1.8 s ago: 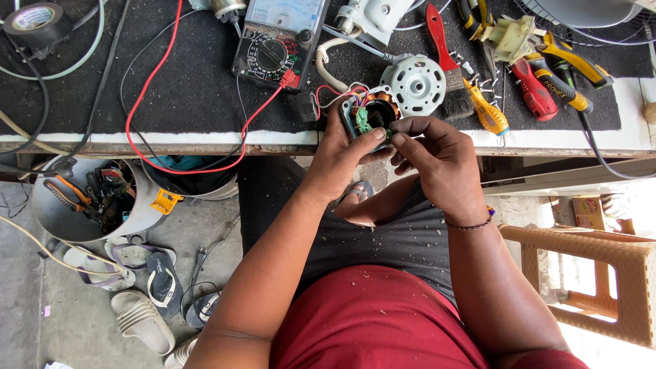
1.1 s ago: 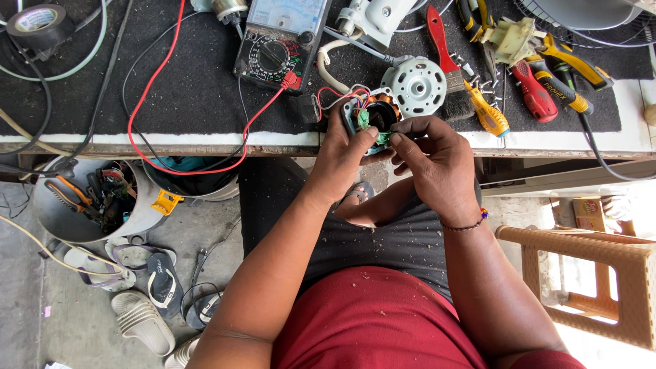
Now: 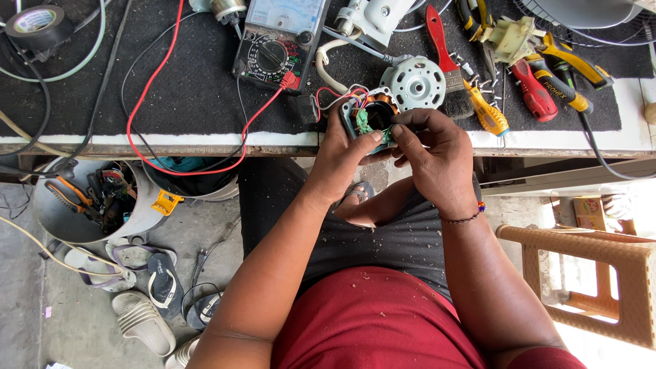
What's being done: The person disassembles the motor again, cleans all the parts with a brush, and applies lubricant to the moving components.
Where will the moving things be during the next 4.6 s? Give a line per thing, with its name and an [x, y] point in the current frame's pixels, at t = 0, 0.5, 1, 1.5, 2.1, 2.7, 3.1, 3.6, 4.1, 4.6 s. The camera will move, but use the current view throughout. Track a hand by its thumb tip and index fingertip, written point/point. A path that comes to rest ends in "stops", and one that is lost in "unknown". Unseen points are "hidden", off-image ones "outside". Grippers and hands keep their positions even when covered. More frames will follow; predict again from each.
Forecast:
round vented metal motor cover: [415, 85] [415, 85] [415, 85] [415, 85] [415, 85] [415, 85] [415, 85] [415, 85] [414, 89] [465, 88]
left hand: [380, 133]/[354, 92] [377, 132]/[352, 94] [377, 131]/[353, 94] [374, 129]/[354, 95] [380, 132]/[354, 93] [376, 124]/[350, 91] [373, 123]/[356, 93] [373, 123]/[354, 92] [350, 111]/[361, 96] [343, 110]/[362, 94]
right hand: [398, 128]/[397, 122] [397, 132]/[394, 131] [396, 140]/[396, 143] [395, 142]/[397, 146] [401, 142]/[401, 141] [387, 145]/[393, 127] [386, 143]/[392, 131] [392, 145]/[403, 124] [405, 124]/[426, 51] [458, 119]/[501, 38]

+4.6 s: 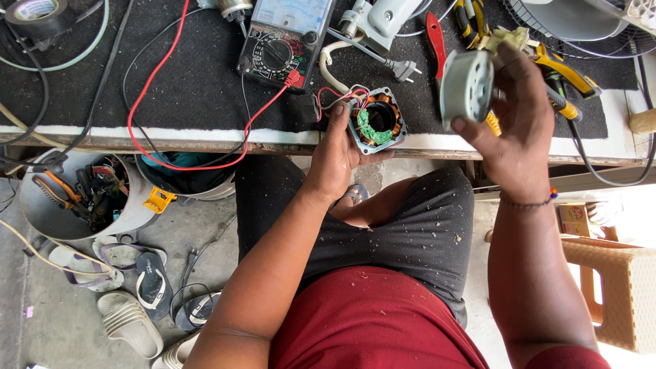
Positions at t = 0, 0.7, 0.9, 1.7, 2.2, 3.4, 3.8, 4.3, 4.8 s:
motor stator with copper windings: [377, 120] [354, 115] [354, 114] [363, 132] [366, 132] [368, 134] [363, 137] hidden hidden
round vented metal motor cover: [466, 90] [376, 124] [377, 126] [393, 122] [399, 113] [394, 118] [386, 127] [389, 133] [385, 134]
left hand: [346, 109]/[365, 95] [325, 107]/[367, 95] [329, 105]/[369, 97] [353, 105]/[370, 93] [356, 104]/[362, 97] [360, 111]/[372, 82] [361, 107]/[378, 88] [365, 111]/[379, 85] [359, 111]/[377, 95]
right hand: [459, 120]/[502, 44] [371, 158]/[400, 88] [373, 162]/[399, 96] [401, 158]/[407, 86] [410, 149]/[412, 77] [417, 157]/[401, 92] [393, 163]/[400, 109] [384, 166]/[403, 98] [373, 165]/[393, 100]

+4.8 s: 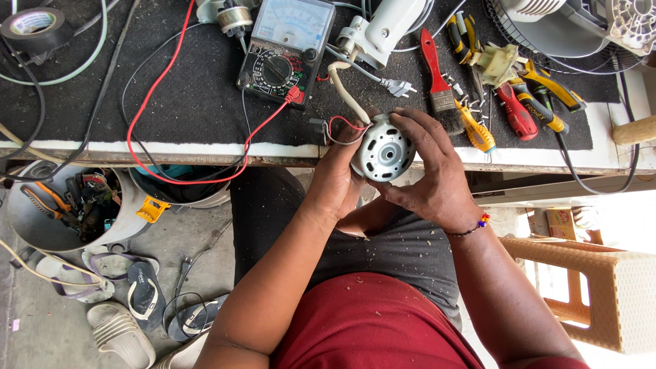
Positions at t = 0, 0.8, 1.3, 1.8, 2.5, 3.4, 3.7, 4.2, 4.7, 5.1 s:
left hand: [359, 127]/[376, 111] [353, 120]/[380, 117] [354, 120]/[381, 120] [357, 122]/[386, 119] [356, 125]/[385, 118] [382, 146]/[372, 120] [383, 151]/[369, 118] [381, 161]/[367, 121] [384, 159]/[369, 121] [396, 160]/[376, 125]
right hand: [373, 181]/[393, 119] [379, 185]/[397, 110] [381, 179]/[400, 111] [383, 183]/[405, 113] [383, 183]/[408, 115] [373, 186]/[413, 119] [382, 194]/[421, 117] [393, 170]/[400, 136] [391, 177]/[422, 116] [366, 192]/[402, 123]

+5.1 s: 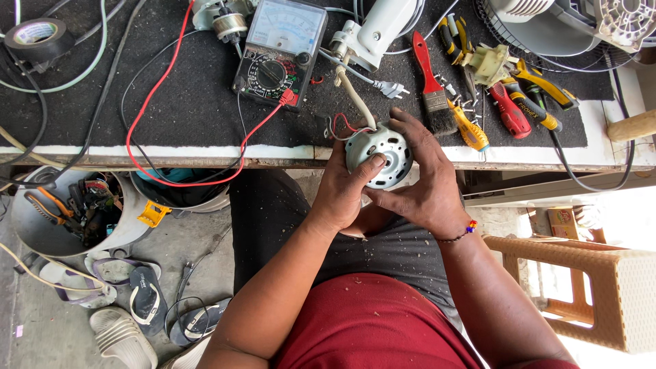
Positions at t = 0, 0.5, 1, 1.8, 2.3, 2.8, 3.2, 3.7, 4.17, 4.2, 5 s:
motor stator with copper windings: hidden hidden hidden [389, 139] [383, 143] [360, 157] [360, 142] [374, 128] [377, 126] [377, 125] [369, 115]
left hand: [387, 159]/[368, 125] [390, 160]/[370, 128] [379, 151]/[366, 117] [377, 149]/[385, 125] [351, 137]/[355, 111] [333, 137]/[341, 106] [342, 116]/[348, 82] [360, 101]/[360, 72] [368, 98]/[360, 66] [369, 96]/[360, 64] [351, 93]/[353, 67]
right hand: [359, 191]/[391, 123] [361, 187]/[392, 123] [391, 165]/[391, 155] [373, 163]/[402, 135] [369, 183]/[430, 109] [377, 193]/[398, 130] [395, 188]/[416, 138] [373, 175]/[405, 110] [377, 174]/[413, 111] [379, 175]/[415, 112] [436, 98]/[451, 82]

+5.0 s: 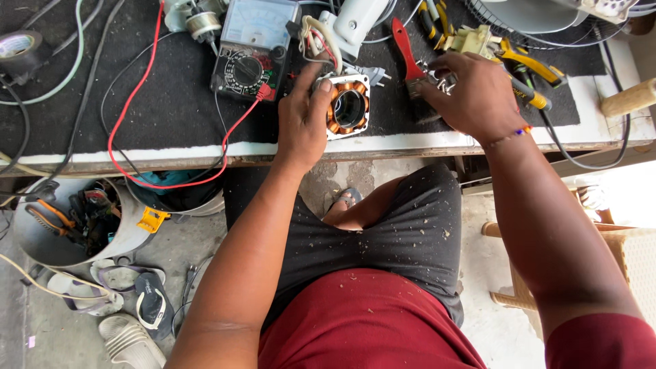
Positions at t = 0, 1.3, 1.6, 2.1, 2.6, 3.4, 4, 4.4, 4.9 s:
red-handled paintbrush: [413, 72] [402, 134] [439, 118] [421, 120] [399, 125] [452, 140] [404, 175] [473, 149] [494, 115]
left hand: [325, 85]/[328, 60] [327, 93]/[328, 74] [325, 92]/[331, 74] [325, 93]/[332, 75] [324, 93]/[334, 79] [325, 90]/[336, 76] [321, 86]/[334, 73] stops
right hand: [417, 86]/[431, 69] [368, 124]/[368, 116] [418, 108]/[431, 106] [399, 115]/[408, 107] [363, 119]/[364, 107] [413, 138]/[418, 137] [371, 173]/[367, 167] [442, 136]/[441, 130] [464, 100]/[465, 90]

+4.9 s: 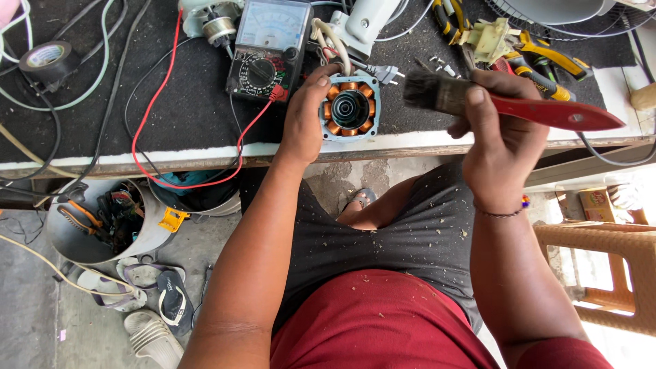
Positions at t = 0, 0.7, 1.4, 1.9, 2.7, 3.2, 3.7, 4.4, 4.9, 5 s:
red-handled paintbrush: [509, 106] [493, 127] [410, 129] [400, 139] [413, 140] [486, 123] [451, 3] [381, 37] [373, 48] [373, 48]
left hand: [322, 81]/[343, 68] [325, 87]/[346, 71] [329, 88]/[349, 73] [331, 87]/[350, 74] [334, 89]/[352, 77] [333, 86]/[350, 72] stops
right hand: [478, 92]/[479, 82] [445, 121]/[446, 114] [370, 123]/[373, 107] [367, 125]/[361, 110] [376, 137]/[372, 130] [463, 116]/[449, 122] [433, 17]/[436, 18] [388, 45]/[388, 24] [438, 38]/[438, 14] [490, 40]/[494, 27]

